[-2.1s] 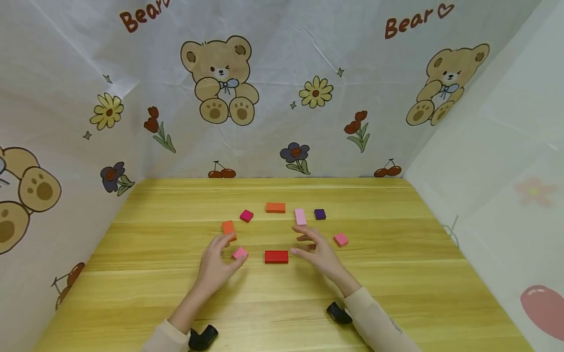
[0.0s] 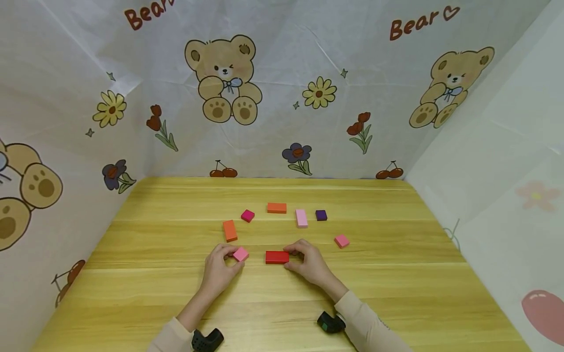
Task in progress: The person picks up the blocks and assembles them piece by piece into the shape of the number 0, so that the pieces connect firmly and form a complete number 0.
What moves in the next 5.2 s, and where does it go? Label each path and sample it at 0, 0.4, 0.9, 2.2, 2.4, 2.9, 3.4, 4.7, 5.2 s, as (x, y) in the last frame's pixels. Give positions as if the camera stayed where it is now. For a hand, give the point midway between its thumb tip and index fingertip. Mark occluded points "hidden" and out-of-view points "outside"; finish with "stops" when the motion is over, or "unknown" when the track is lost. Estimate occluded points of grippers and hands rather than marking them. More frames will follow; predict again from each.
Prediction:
red rectangular block: (277, 257) (278, 256) (279, 262) (283, 293) stops
pink square block: (241, 254) (241, 255) (245, 258) (253, 280) (254, 281) (258, 284) stops
right hand: (287, 259) (288, 260) (290, 265) (293, 298) (293, 298) (293, 297) (293, 298) (334, 249) (351, 237)

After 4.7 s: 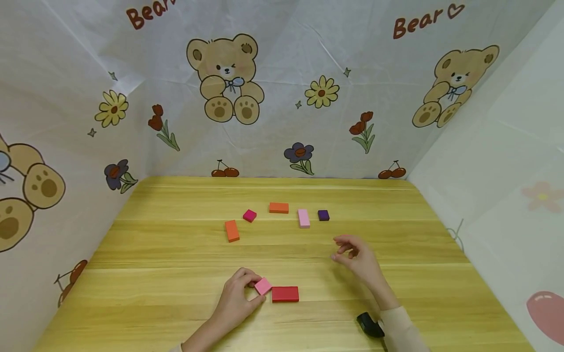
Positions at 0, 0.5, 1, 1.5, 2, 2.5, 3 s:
pink square block: (345, 241) (345, 241) (344, 241) (345, 241) (345, 240) (333, 247) (314, 269)
right hand: (336, 249) (353, 237) (349, 241) (349, 243) (350, 243) (338, 251) (319, 273)

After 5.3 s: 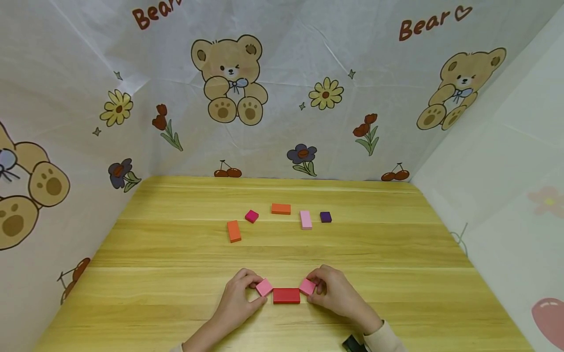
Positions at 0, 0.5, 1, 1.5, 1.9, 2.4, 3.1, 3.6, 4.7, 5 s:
light pink rectangular block: (306, 219) (306, 219) (306, 219) (306, 220) (305, 220) (305, 222) (310, 251) (309, 262) stops
right hand: (311, 294) (317, 283) (320, 223) (311, 219) (310, 220) (310, 225) (316, 253) (315, 266) stops

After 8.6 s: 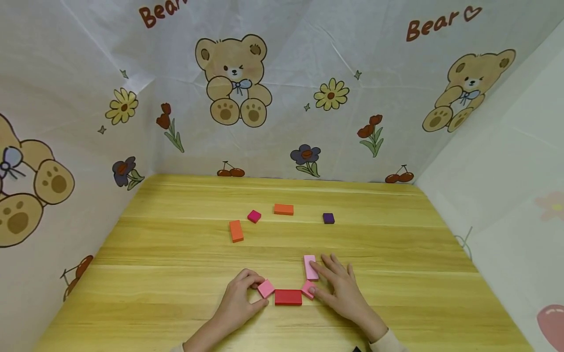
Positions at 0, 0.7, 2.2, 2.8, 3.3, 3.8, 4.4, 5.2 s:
orange rectangular block: (236, 231) (236, 231) (235, 229) (250, 243) (261, 258) (262, 264) stops
left hand: (271, 294) (242, 245) (234, 231) (250, 245) (261, 260) (264, 266) stops

